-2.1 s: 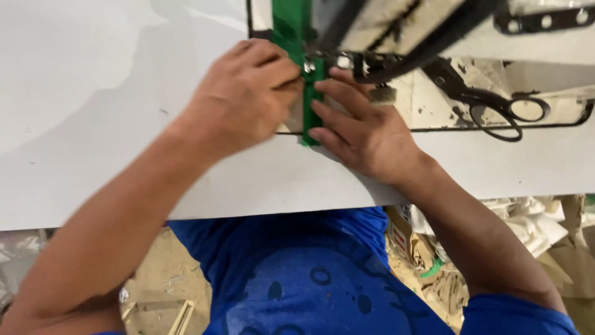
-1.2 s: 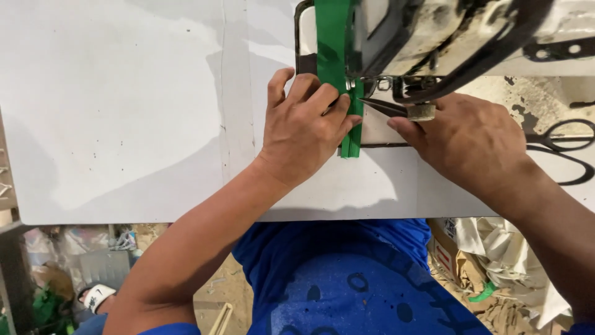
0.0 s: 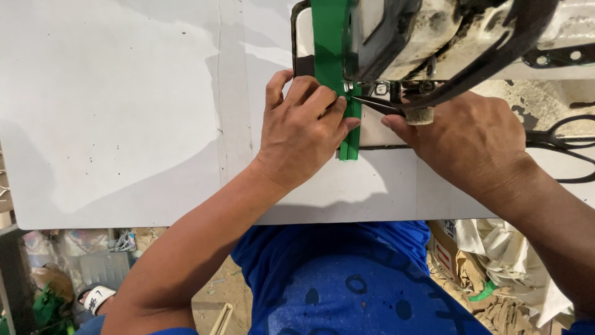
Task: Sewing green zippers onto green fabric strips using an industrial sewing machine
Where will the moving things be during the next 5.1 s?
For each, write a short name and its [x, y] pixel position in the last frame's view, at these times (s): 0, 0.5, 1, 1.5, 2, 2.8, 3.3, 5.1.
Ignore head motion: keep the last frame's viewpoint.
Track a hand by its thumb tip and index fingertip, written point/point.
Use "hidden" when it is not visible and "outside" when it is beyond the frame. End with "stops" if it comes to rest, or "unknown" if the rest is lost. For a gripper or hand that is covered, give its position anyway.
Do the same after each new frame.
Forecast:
green fabric strip with zipper: [335, 61] [331, 62] [333, 64] [332, 62] [333, 63] [337, 58] [335, 60] [341, 27]
large black scissors: [483, 127] [482, 123] [484, 119] [477, 92] [538, 116] [517, 112] stops
left hand: [356, 115]/[339, 106] [358, 112]/[337, 106] [358, 113]/[336, 107] [357, 115]/[338, 106] [358, 116]/[336, 103] [340, 94]/[341, 98] [338, 99]/[338, 102] [325, 59]/[347, 38]
right hand: [387, 118]/[435, 124] [386, 116]/[418, 104] [387, 114]/[411, 87] [382, 109]/[421, 60] [458, 69]/[490, 108] [350, 173]/[356, 121] [346, 179]/[353, 124] unknown

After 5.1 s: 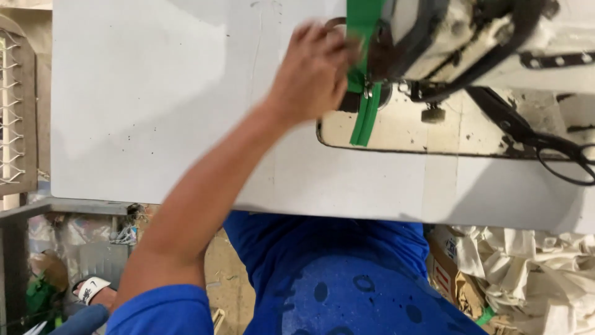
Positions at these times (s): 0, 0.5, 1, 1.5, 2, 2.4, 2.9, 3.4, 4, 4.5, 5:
green fabric strip with zipper: [363, 47] [289, 100] [285, 103] [286, 99] [282, 97] [283, 97] [290, 93] [288, 77] [286, 74] [269, 51] [272, 41]
left hand: [346, 73]/[367, 56] [335, 118]/[341, 103] [349, 109]/[342, 109] [352, 124]/[357, 113] [341, 108]/[354, 105] [346, 115]/[360, 109] [347, 137]/[356, 121] [345, 127]/[357, 104] [347, 124]/[355, 86] [296, 59]/[319, 45] [295, 26]/[300, 25]

